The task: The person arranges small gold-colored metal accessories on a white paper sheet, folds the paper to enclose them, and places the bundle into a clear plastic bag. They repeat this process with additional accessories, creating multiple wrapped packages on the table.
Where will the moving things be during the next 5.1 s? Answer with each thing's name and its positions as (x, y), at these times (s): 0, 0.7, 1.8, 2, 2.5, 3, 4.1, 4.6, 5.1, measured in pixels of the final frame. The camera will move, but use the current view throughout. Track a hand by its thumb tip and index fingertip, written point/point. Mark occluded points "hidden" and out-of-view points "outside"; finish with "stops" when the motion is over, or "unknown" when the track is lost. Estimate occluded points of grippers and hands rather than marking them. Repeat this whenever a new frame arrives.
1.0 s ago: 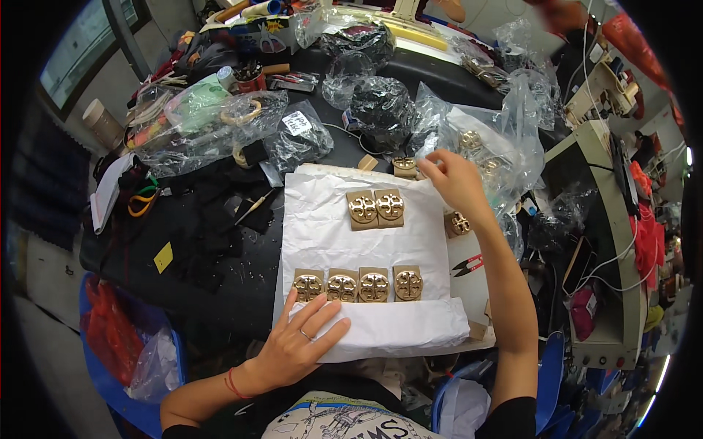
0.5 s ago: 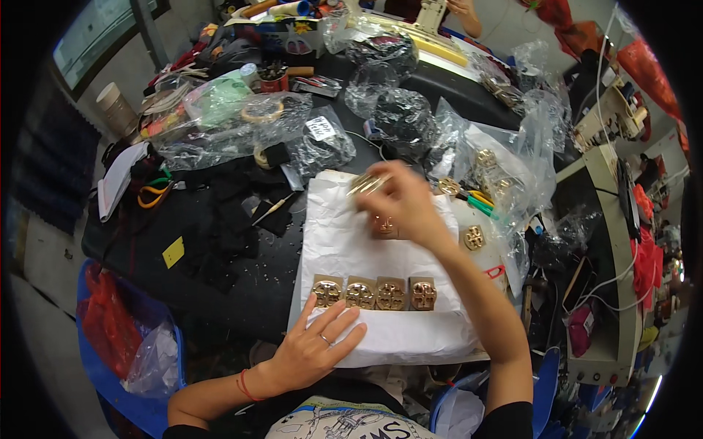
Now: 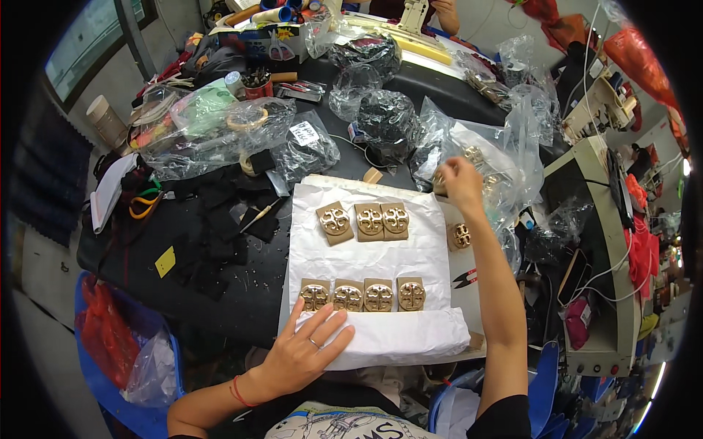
white wrapping paper sheet: (371, 272) (365, 275) (371, 267) (373, 279) (371, 256) (368, 269) (371, 273) (365, 286) (365, 208)
clear plastic bag: (220, 140) (220, 140) (220, 140) (220, 140) (220, 140) (220, 140) (220, 140) (220, 140) (196, 144)
gold emblem on tan patch: (334, 222) (334, 222) (334, 222) (334, 222) (334, 222) (331, 240) hidden hidden hidden
gold emblem on tan patch: (442, 181) (417, 223) (417, 223) (417, 223) (417, 223) (417, 241) hidden hidden hidden
gold emblem on tan patch: (369, 221) (369, 221) (369, 221) (369, 221) (369, 221) (366, 240) hidden hidden hidden
gold emblem on tan patch: (394, 219) (394, 219) (394, 219) (394, 219) (394, 219) (392, 241) hidden hidden hidden
gold emblem on tan patch: (314, 294) (314, 294) (325, 291) (331, 286) hidden hidden hidden hidden hidden
gold emblem on tan patch: (378, 295) (374, 296) (387, 288) (389, 286) hidden hidden hidden hidden hidden
gold emblem on tan patch: (411, 294) (405, 289) (422, 279) hidden hidden hidden hidden hidden hidden
left hand: (324, 352)/(348, 329) (332, 361)/(342, 337) (331, 361)/(341, 336) (332, 361)/(341, 331) (336, 264)/(322, 248) (338, 309)/(326, 259) (338, 299)/(355, 247) (335, 303)/(357, 267) (262, 112)/(257, 106)
right hand: (438, 165)/(445, 163) (377, 312)/(367, 279) (336, 306)/(323, 289) (384, 296)/(375, 272) (416, 274)/(421, 258) (416, 309)/(426, 276) (398, 294)/(400, 237) (400, 309)/(382, 261) (417, 250)/(405, 204)

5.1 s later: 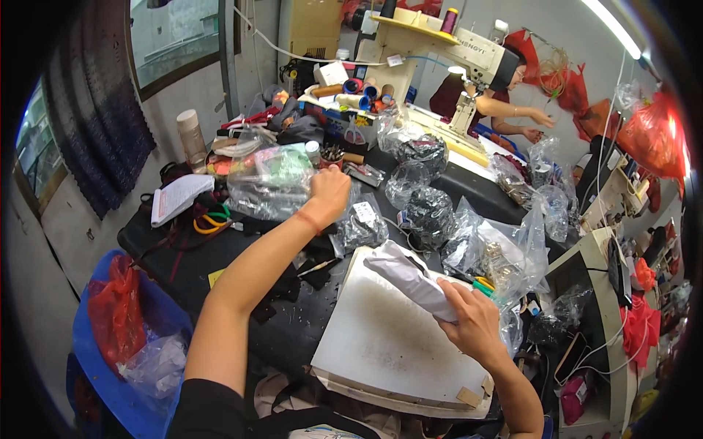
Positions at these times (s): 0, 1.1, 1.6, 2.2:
white wrapping paper sheet: (412, 280) (428, 238) (469, 250) outside
clear plastic bag: (286, 192) (433, 239) (482, 317) outside
left hand: (345, 186)/(343, 180) (389, 294)/(377, 280) (424, 398)/(404, 395) outside
right hand: (443, 319)/(442, 281) (430, 243)/(426, 234) (494, 252)/(480, 240) outside

